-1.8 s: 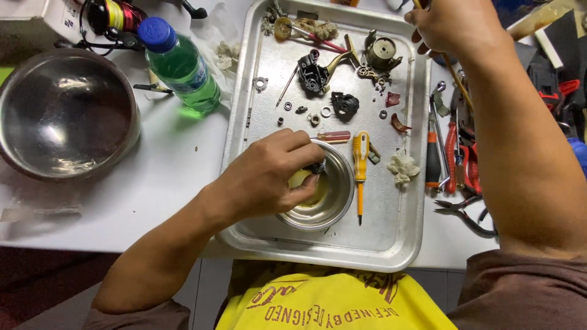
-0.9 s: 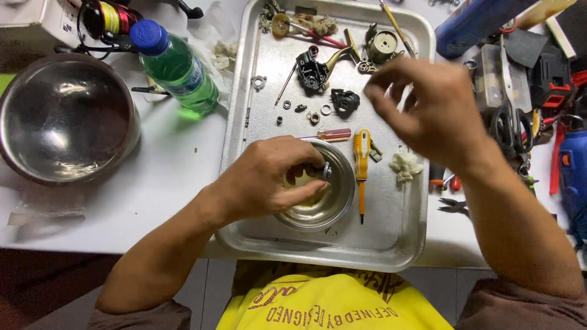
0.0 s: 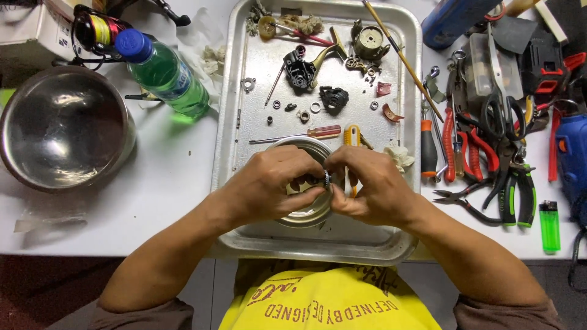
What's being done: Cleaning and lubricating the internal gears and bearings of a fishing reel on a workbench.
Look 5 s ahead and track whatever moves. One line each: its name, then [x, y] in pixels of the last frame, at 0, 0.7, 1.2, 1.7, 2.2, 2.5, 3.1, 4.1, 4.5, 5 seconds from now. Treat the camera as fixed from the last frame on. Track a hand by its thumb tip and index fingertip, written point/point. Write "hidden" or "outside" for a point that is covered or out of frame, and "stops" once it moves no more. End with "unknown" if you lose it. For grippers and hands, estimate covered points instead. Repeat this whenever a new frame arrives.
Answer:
small metal reel gear: [326, 180] [321, 173] [316, 176] [304, 168] [303, 169] [294, 164] [297, 162] [315, 204] [317, 199] [319, 190]
small grey piece of sandpaper: [367, 149] [367, 149] [367, 149] [367, 149] [367, 149] [367, 149] [367, 148] [350, 171] [345, 182] [339, 168]
left hand: [325, 188]/[324, 177] [321, 181]/[327, 166] [316, 186]/[325, 172] [300, 175]/[307, 165] [297, 180]/[307, 168] [286, 175]/[296, 160] [291, 174]/[300, 158] [306, 213]/[317, 201] [306, 210]/[319, 196] [310, 203]/[322, 185]
right hand: [330, 184]/[326, 172] [327, 178]/[325, 167] [323, 183]/[323, 173] [319, 184]/[321, 174] [328, 171]/[322, 168] [391, 117]/[390, 108] [367, 155]/[377, 143] [353, 169]/[353, 173] [345, 181]/[345, 187] [342, 171]/[341, 166]

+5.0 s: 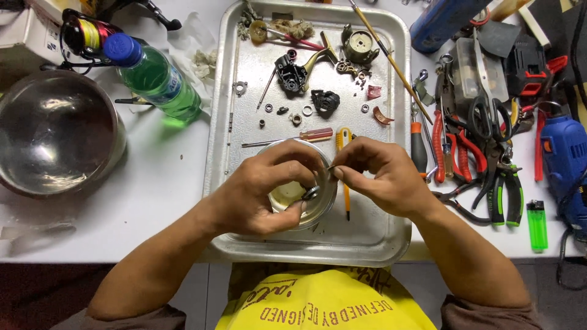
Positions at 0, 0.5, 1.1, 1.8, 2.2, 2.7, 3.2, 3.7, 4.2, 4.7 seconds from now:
small metal reel gear: [311, 192] [312, 180] [309, 178] [309, 178] [310, 178] [309, 175] [309, 173] [310, 175] stops
small grey piece of sandpaper: [331, 170] [316, 182] hidden hidden hidden hidden hidden hidden hidden hidden
left hand: [303, 205]/[313, 187] [311, 194]/[316, 176] [314, 192]/[312, 178] [312, 191]/[311, 181] [314, 190]/[311, 178] [315, 187]/[311, 175] [314, 185]/[311, 175] [312, 188]/[309, 178] [317, 192]/[313, 180] [316, 191]/[312, 179]
right hand: [334, 173]/[333, 168] [326, 177]/[317, 180] [319, 182]/[309, 179] [321, 180]/[315, 173] [321, 175]/[313, 176] [321, 171]/[314, 175] [320, 169]/[314, 173] [321, 172]/[317, 176] [325, 179]/[317, 172] [321, 183]/[315, 173]

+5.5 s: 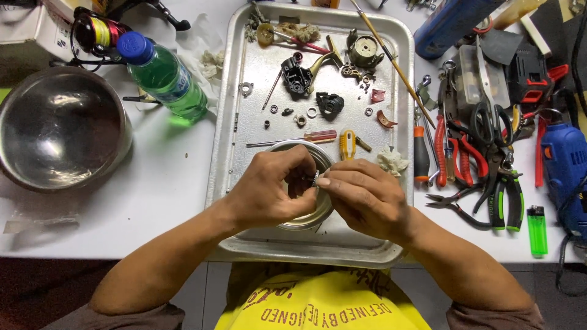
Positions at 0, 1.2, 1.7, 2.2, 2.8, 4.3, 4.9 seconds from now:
right hand: [327, 182]/[316, 182] [327, 177]/[320, 178] [330, 177]/[323, 179] [330, 180]/[323, 182] [330, 179]/[322, 185] [326, 187]/[321, 183] [327, 197]/[324, 189]

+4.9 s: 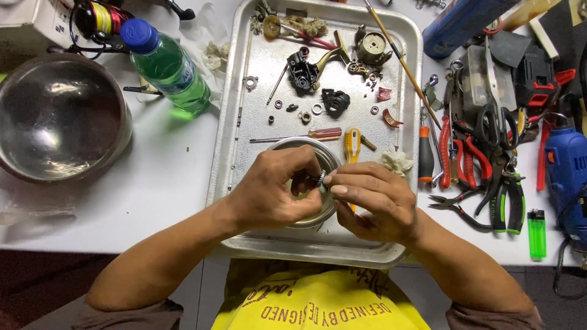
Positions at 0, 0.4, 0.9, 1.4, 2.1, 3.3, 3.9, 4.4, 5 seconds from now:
right hand: [334, 196]/[332, 188] [333, 192]/[334, 179] [334, 192]/[336, 176] [331, 193]/[336, 175] [331, 197]/[337, 179] [330, 205]/[336, 186] [335, 200]/[337, 180] [334, 203]/[334, 181] [337, 207]/[336, 183]

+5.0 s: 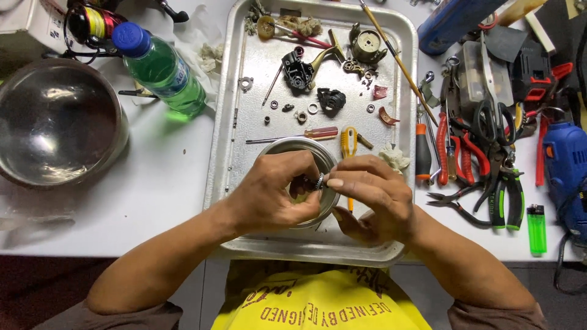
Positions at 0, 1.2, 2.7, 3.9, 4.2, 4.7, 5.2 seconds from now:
right hand: [332, 207]/[331, 182] [342, 204]/[333, 172] [341, 226]/[329, 190] [332, 181]/[335, 162] [334, 181]/[338, 165] [335, 184]/[330, 187] [335, 180]/[338, 169]

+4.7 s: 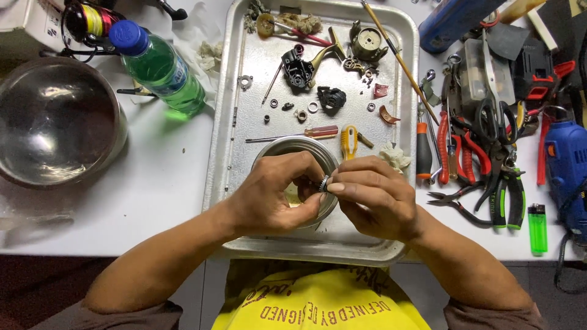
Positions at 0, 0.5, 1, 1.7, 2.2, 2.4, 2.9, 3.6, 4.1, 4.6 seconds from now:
small metal reel gear: [324, 183] [321, 182] [320, 182] [319, 181] [321, 182] [319, 181] [304, 161] [294, 156] [295, 164] [304, 169]
small grey piece of sandpaper: [334, 180] [334, 183] [331, 186] [328, 187] [329, 188] [324, 182] [314, 170] [313, 171] [313, 171] [321, 169]
left hand: [323, 195]/[326, 185] [322, 195]/[322, 187] [322, 192]/[323, 188] [319, 190]/[321, 186] [320, 192]/[322, 188] [319, 191]/[323, 185] [303, 171]/[301, 165] [294, 164]/[290, 160] [294, 179]/[287, 167] [300, 184]/[295, 172]
right hand: [335, 184]/[330, 187] [335, 180]/[338, 168] [333, 187]/[334, 176] [335, 195]/[331, 180] [335, 191]/[333, 176] [332, 201]/[331, 186] [325, 169]/[323, 162] [316, 176]/[292, 152] [310, 174]/[320, 171] [328, 172]/[319, 162]

